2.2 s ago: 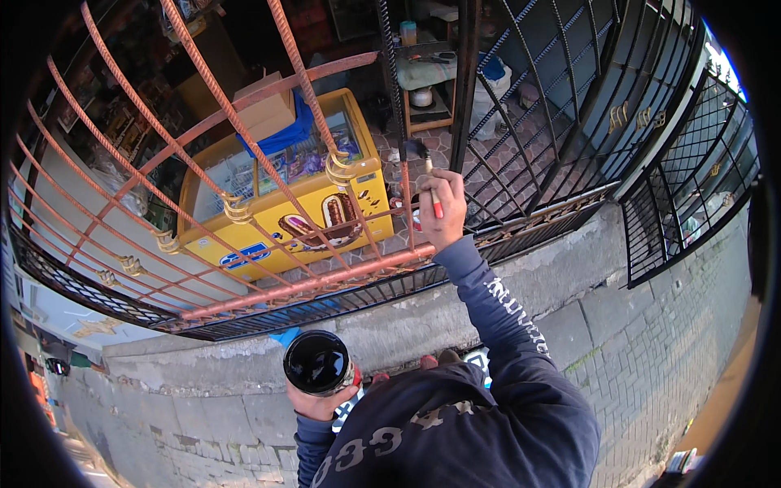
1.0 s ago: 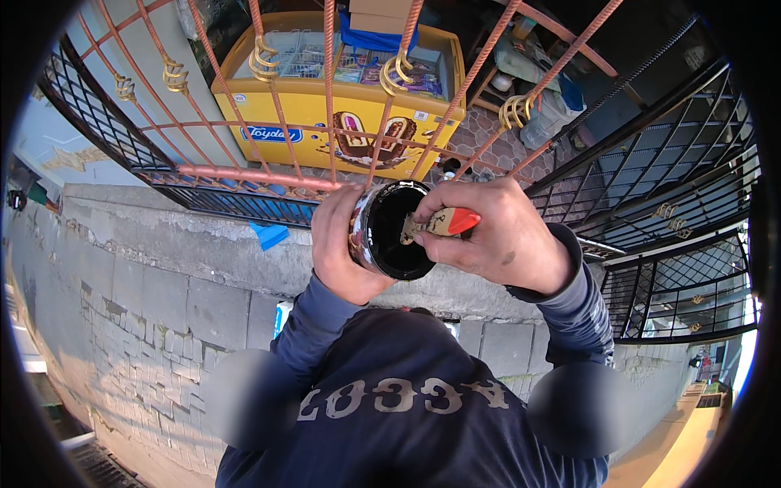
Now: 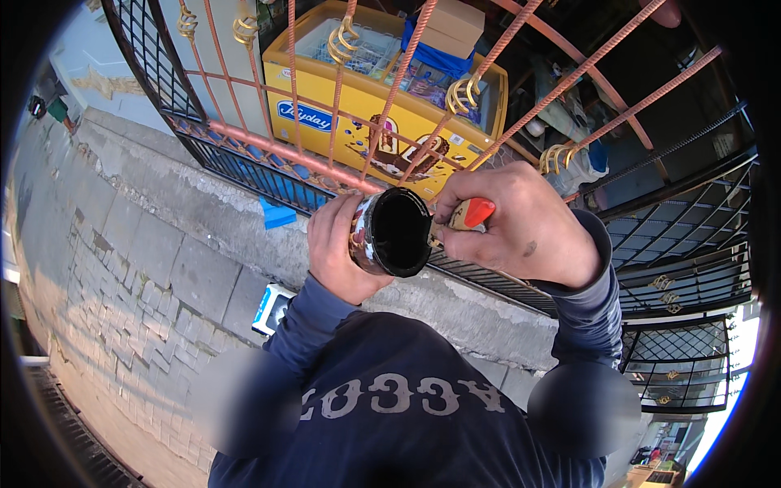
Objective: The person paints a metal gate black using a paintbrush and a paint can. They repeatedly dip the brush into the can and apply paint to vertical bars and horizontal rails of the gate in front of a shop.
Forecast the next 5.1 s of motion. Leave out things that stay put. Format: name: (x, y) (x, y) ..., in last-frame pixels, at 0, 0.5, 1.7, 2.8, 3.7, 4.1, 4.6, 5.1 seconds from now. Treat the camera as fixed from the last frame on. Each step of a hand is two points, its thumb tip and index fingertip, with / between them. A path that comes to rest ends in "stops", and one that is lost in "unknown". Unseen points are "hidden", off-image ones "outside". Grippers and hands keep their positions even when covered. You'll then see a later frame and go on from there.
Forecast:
paintbrush with red-tipped wooden handle: (451, 224) (432, 232) (463, 240) (467, 243) (492, 251) (486, 264) (497, 240) (540, 238)
open can of black paint: (393, 232) (388, 242) (393, 243) (400, 241) (428, 241) (416, 241) (421, 246) (465, 248)
left hand: (393, 259)/(360, 193) (386, 267)/(352, 206) (393, 270)/(359, 207) (401, 272)/(371, 205) (427, 273)/(410, 200) (418, 273)/(395, 202) (420, 273)/(391, 212) (462, 280)/(437, 218)
right hand: (453, 237)/(452, 215) (431, 236)/(440, 220) (462, 254)/(462, 232) (472, 257)/(468, 248) (498, 264)/(493, 258) (495, 280)/(487, 278) (495, 241)/(498, 235) (542, 233)/(551, 231)

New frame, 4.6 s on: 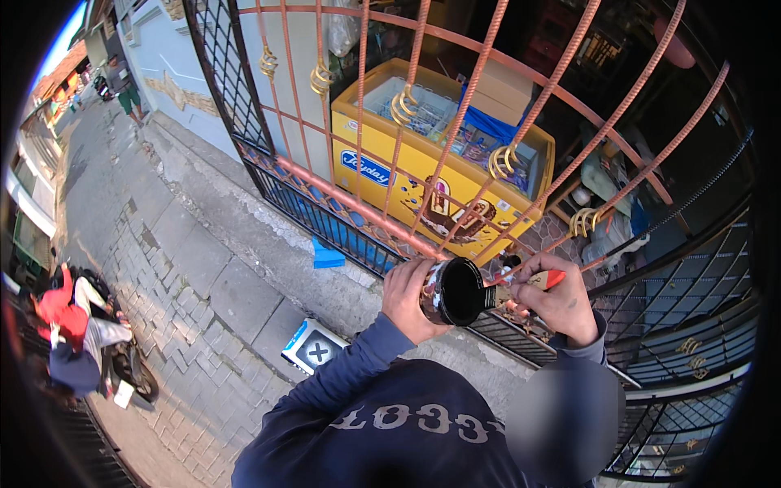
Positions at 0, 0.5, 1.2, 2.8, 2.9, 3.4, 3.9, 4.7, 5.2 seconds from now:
paintbrush with red-tipped wooden handle: (517, 288) (561, 292) (568, 306) hidden hidden hidden hidden hidden hidden
open can of black paint: (454, 292) (493, 299) (504, 307) (453, 295) (447, 301) (435, 298) (432, 299) stops
left hand: (450, 316)/(432, 259) (488, 329)/(471, 268) (491, 332)/(486, 270) (468, 299)/(461, 259) (463, 309)/(454, 266) (451, 330)/(429, 270) (445, 331)/(428, 273) (437, 333)/(418, 274) (440, 335)/(422, 277)
right hand: (515, 289)/(519, 284) (563, 288)/(571, 285) (566, 300)/(574, 298) unknown

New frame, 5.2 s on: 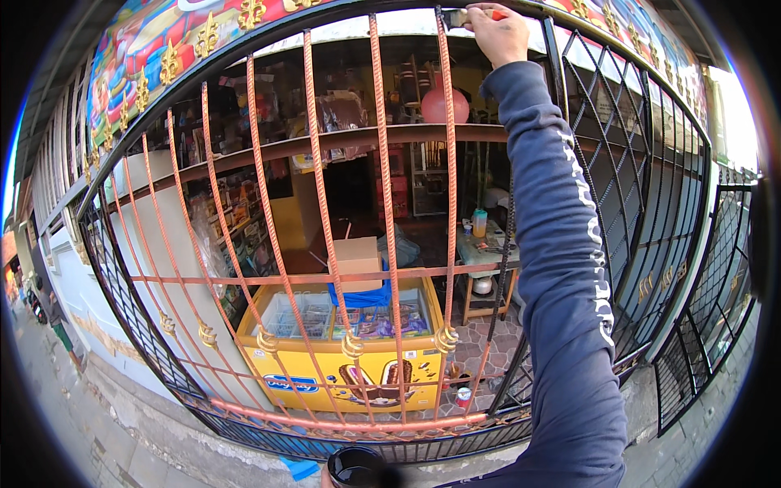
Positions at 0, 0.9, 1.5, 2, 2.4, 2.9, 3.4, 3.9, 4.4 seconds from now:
paintbrush with red-tipped wooden handle: (470, 17) (469, 34) (475, 36) (467, 49) (480, 53) (480, 56) (485, 62) (492, 69) (495, 73)
left hand: (382, 485)/(342, 454) (381, 484)/(342, 454) (379, 486)/(347, 454) (382, 485)/(350, 451) (384, 482)/(358, 448) (388, 482)/(349, 447) stops
right hand: (467, 13)/(466, 17) (470, 26)/(467, 28) (471, 32)/(470, 34) (471, 39)/(469, 38) (473, 46)/(471, 47) (471, 51)/(468, 51) (483, 53)/(481, 51) (515, 58)/(505, 59) (497, 73)/(497, 64)

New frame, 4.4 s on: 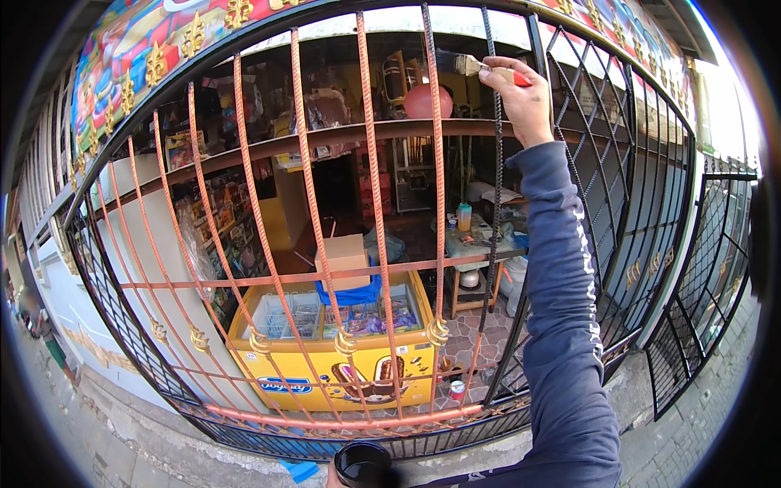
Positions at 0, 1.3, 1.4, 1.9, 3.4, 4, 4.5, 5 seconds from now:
paintbrush with red-tipped wooden handle: (481, 68) (466, 90) (464, 92) (462, 102) (429, 5) (432, 5) (426, 19) (432, 19)
right hand: (483, 68)/(482, 60) (458, 93)/(457, 89) (455, 95)/(454, 91) (465, 102)/(463, 98) outside (429, 2)/outside (417, 15)/(422, 12) (425, 13)/(428, 8)

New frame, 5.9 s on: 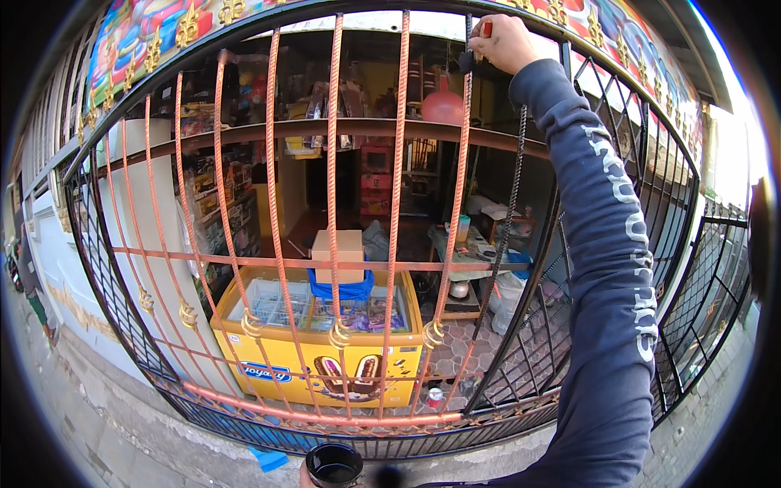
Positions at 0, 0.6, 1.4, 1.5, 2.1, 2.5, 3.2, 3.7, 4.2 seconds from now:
paintbrush with red-tipped wooden handle: (476, 45) (473, 53) (468, 34) (469, 42) (467, 28) (474, 35) (475, 60) (473, 74) (480, 96)
right hand: (467, 43)/(472, 39) (466, 42)/(473, 37) (458, 32)/(469, 27) (460, 33)/(471, 29) (463, 34)/(470, 30) (465, 40)/(469, 35) (468, 63)/(472, 58) (468, 63)/(473, 59) (494, 102)/(482, 101)

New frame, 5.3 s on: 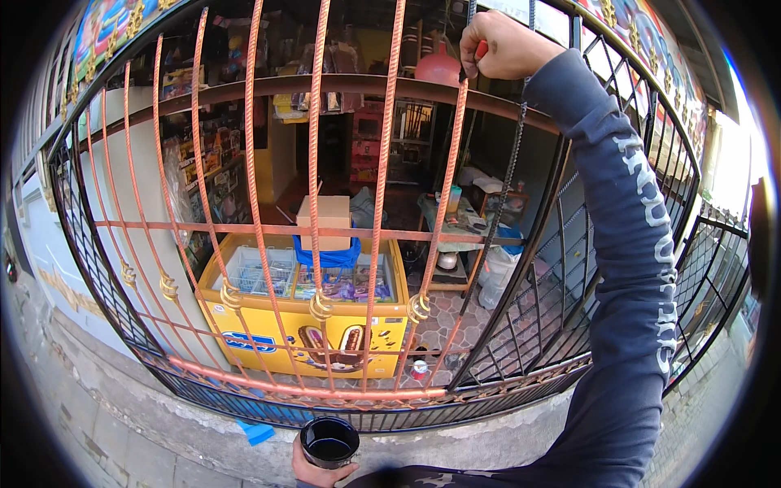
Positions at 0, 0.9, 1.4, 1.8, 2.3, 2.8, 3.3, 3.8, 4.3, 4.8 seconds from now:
paintbrush with red-tipped wooden handle: (472, 61) (478, 76) (460, 66) (476, 56) (492, 67) (488, 90) (489, 102) (504, 89) (502, 106) (478, 117)
open can of black paint: (328, 443) (331, 440) (331, 443) (323, 445) (330, 447) (342, 455) (354, 467) (352, 475) (347, 479) (341, 472)
left hand: (353, 459)/(310, 423) (359, 463)/(312, 428) (358, 467)/(312, 430) (353, 469)/(305, 433) (358, 469)/(309, 435) (372, 473)/(324, 445) (379, 476)/(330, 453) (379, 483)/(336, 461) outside/(339, 472) (373, 484)/(334, 462)
right hand: (490, 62)/(474, 69) (496, 82)/(480, 85) (462, 73)/(451, 68) (486, 69)/(473, 65) (504, 76)/(493, 72) (505, 96)/(492, 96) (506, 112)/(493, 111) (509, 94)/(507, 86) (513, 107)/(513, 101) (460, 122)/(467, 116)

